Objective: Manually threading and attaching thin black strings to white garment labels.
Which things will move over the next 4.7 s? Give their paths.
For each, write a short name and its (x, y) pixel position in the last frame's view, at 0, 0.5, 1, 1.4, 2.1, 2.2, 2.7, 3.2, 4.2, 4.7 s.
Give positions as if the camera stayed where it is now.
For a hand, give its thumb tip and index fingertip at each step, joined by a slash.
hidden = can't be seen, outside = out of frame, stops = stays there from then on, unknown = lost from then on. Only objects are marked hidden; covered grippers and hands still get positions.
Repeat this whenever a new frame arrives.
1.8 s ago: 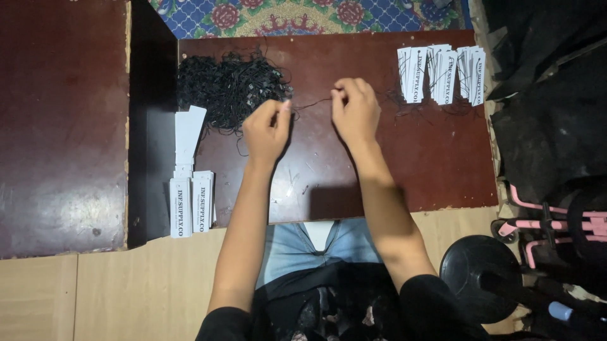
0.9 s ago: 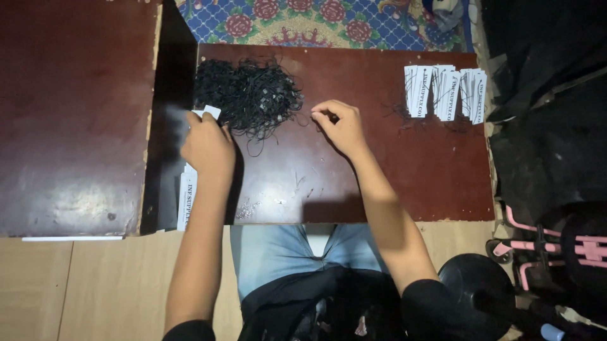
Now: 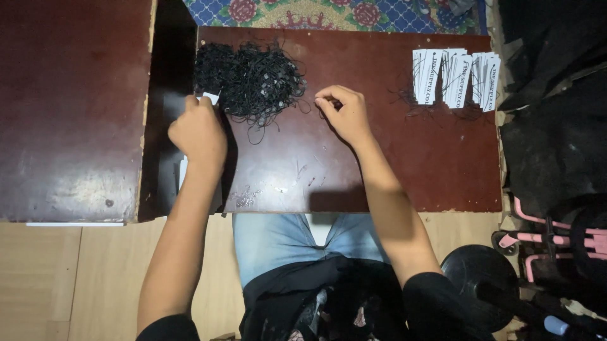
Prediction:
white garment label: (209, 99) (304, 88) (316, 95) (318, 94) (323, 103) (323, 103) (322, 108) (318, 112) (368, 80) (336, 89)
thin black string: (322, 106) (329, 110) (332, 100) (333, 100) (334, 102) (334, 101) (327, 94) (322, 98) (348, 112) (338, 114)
left hand: (208, 110)/(206, 112) (296, 85)/(286, 74) (320, 103)/(317, 90) (317, 99)/(321, 104) (320, 100)/(323, 118) (320, 99)/(323, 118) (322, 101)/(316, 86) (318, 99)/(320, 96) (333, 118)/(320, 124) (330, 109)/(329, 111)
right hand: (319, 99)/(316, 98) (322, 99)/(319, 95) (327, 87)/(326, 85) (331, 84)/(326, 83) (331, 84)/(327, 80) (331, 84)/(325, 82) (325, 88)/(321, 95) (324, 90)/(324, 110) (391, 66)/(383, 59) (344, 80)/(340, 67)

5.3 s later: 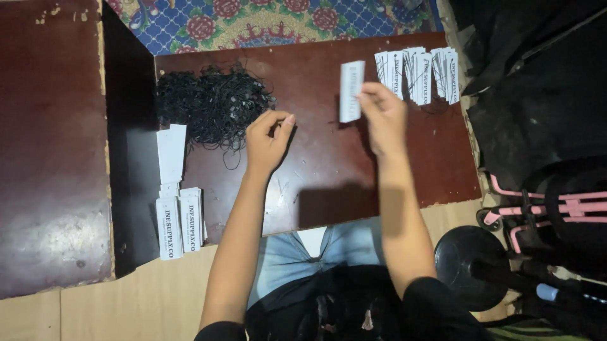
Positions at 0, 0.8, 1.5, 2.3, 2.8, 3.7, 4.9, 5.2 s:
white garment label: (351, 92) (459, 78) (455, 82) stops
white garment label: hidden hidden hidden hidden hidden (173, 155) (164, 137) (170, 137)
thin black string: (341, 121) (449, 100) hidden hidden hidden hidden hidden hidden
thin black string: hidden hidden hidden (277, 107) (301, 105) (284, 118) (289, 117) (290, 118)
left hand: (291, 114)/(293, 119) (292, 116)/(293, 122) (273, 103)/(278, 114) (265, 104)/(268, 100) (284, 114)/(285, 113) (283, 116)/(281, 125) (171, 154)/(169, 154) (178, 153)/(172, 156)
right hand: (361, 93)/(360, 85) (466, 78)/(466, 73) (338, 100)/(334, 94) (285, 107)/(285, 108) (337, 84)/(326, 97) (288, 123)/(277, 113) (288, 108)/(285, 105) (289, 109)/(285, 105)

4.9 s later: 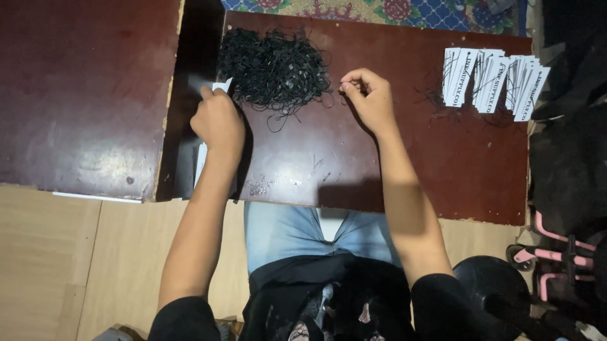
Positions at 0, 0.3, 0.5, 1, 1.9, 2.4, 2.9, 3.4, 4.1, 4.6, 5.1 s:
white garment label: (221, 88) (226, 90) (240, 79) (328, 83) (342, 93) (347, 96) (344, 94) (339, 108) (352, 91) (405, 62) (360, 86)
thin black string: (342, 94) (343, 95) (343, 94) (349, 94) (358, 91) (362, 91) (360, 90) (344, 90) (350, 90) (377, 100) (359, 101)
left hand: (223, 107)/(221, 106) (229, 108)/(223, 109) (241, 87)/(234, 91) (323, 90)/(309, 74) (337, 95)/(342, 96) (340, 97)/(345, 100) (339, 97)/(344, 98) (342, 95)/(343, 85) (340, 92)/(337, 101) (347, 120)/(337, 127) (353, 110)/(351, 107)
right hand: (344, 85)/(341, 80) (344, 86)/(341, 81) (344, 86)/(342, 81) (345, 85)/(343, 79) (361, 76)/(359, 74) (357, 79)/(355, 75) (362, 83)/(354, 75) (345, 87)/(339, 87) (366, 73)/(361, 73) (436, 57)/(431, 51) (377, 65)/(372, 66)

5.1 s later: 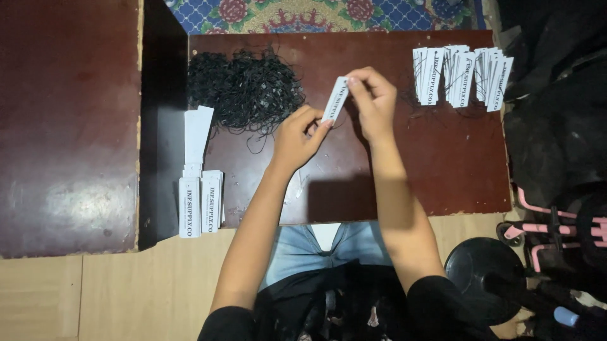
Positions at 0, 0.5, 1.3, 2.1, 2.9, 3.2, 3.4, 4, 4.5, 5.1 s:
white garment label: (335, 101) (318, 86) (427, 72) (469, 80) stops
thin black string: (336, 114) (323, 106) (422, 95) (463, 100) hidden hidden hidden hidden hidden hidden
thin black string: hidden hidden hidden hidden hidden (306, 103) (309, 101) (337, 102) (334, 102) (316, 117)
left hand: (331, 123)/(328, 121) (320, 109)/(321, 111) (318, 108)/(318, 113) (320, 108)/(320, 113) (281, 87)/(288, 98) (295, 91)/(298, 102) (298, 98)/(304, 93) (296, 97)/(299, 95) (301, 105)/(289, 122) (313, 111)/(291, 127)
right hand: (349, 77)/(343, 78) (320, 95)/(320, 93) (436, 75)/(434, 65) (475, 90)/(487, 81) (312, 109)/(311, 97) (312, 110)/(314, 105) (314, 112)/(318, 108) (383, 85)/(387, 84) (371, 97)/(373, 98) (302, 126)/(298, 117)

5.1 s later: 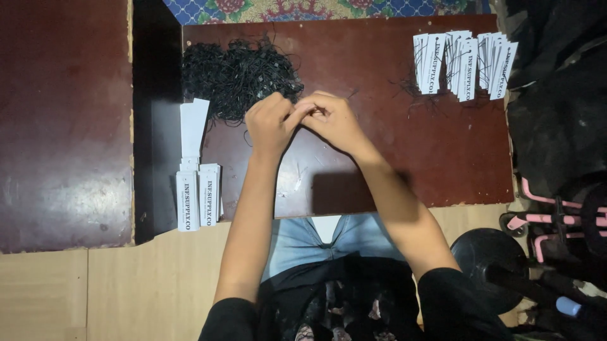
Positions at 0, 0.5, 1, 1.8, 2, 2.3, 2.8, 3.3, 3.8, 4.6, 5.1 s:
white garment label: hidden hidden (194, 130) (194, 130) (194, 130) (195, 114) (215, 96) (296, 95) (302, 102) (307, 106) (313, 113)
thin black string: (314, 109) (312, 113) (309, 115) (306, 120) (305, 121) (304, 123) (306, 121) (321, 121) (327, 110) (324, 116) (322, 118)
left hand: (311, 103)/(289, 119) (309, 106)/(283, 128) (305, 104)/(283, 127) (294, 99)/(285, 121) (239, 107)/(232, 111) (207, 127)/(200, 122) (207, 95)/(206, 95) (292, 94)/(272, 68) (301, 103)/(285, 102) (312, 105)/(296, 106) (318, 111)/(320, 93)
right hand: (299, 118)/(296, 108) (303, 120)/(298, 112) (299, 120)/(300, 118) (305, 115)/(307, 116) (303, 114)/(307, 115) (303, 118)/(305, 119) (306, 116)/(307, 117) (312, 107)/(321, 104) (326, 91)/(335, 79) (326, 89)/(333, 81) (317, 104)/(322, 92)

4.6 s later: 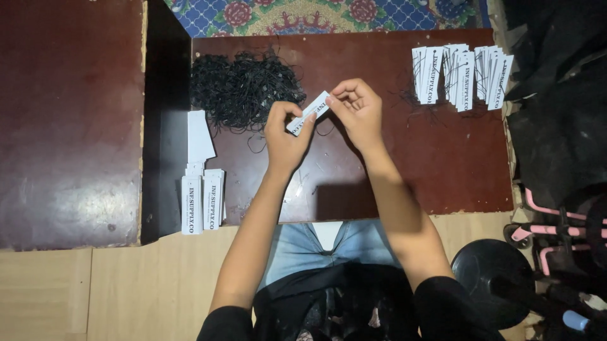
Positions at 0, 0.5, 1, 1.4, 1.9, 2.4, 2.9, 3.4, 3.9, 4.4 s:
white garment label: (309, 113) (315, 119) (314, 116) (320, 108) (371, 71) (344, 104) (317, 100) (306, 95) (398, 66) (510, 83)
thin black string: (326, 123) (324, 125) (323, 119) (321, 109) (348, 120) (341, 119) (320, 112) (311, 104) (394, 95) (499, 104)
left hand: (314, 112)/(300, 113) (320, 117)/(322, 100) (312, 111)/(314, 108) (295, 109)/(302, 122) (333, 135)/(317, 147) (331, 126)/(325, 120) (317, 117)/(316, 117) (311, 109)/(311, 110) (317, 111)/(317, 123) (318, 113)/(314, 128)
right hand: (328, 97)/(335, 90) (320, 111)/(325, 100) (321, 108)/(327, 100) (337, 92)/(345, 86) (401, 67)/(413, 70) (356, 81)/(363, 78) (329, 99)/(335, 80) (322, 108)/(318, 101) (402, 89)/(401, 83) (512, 109)/(510, 101)

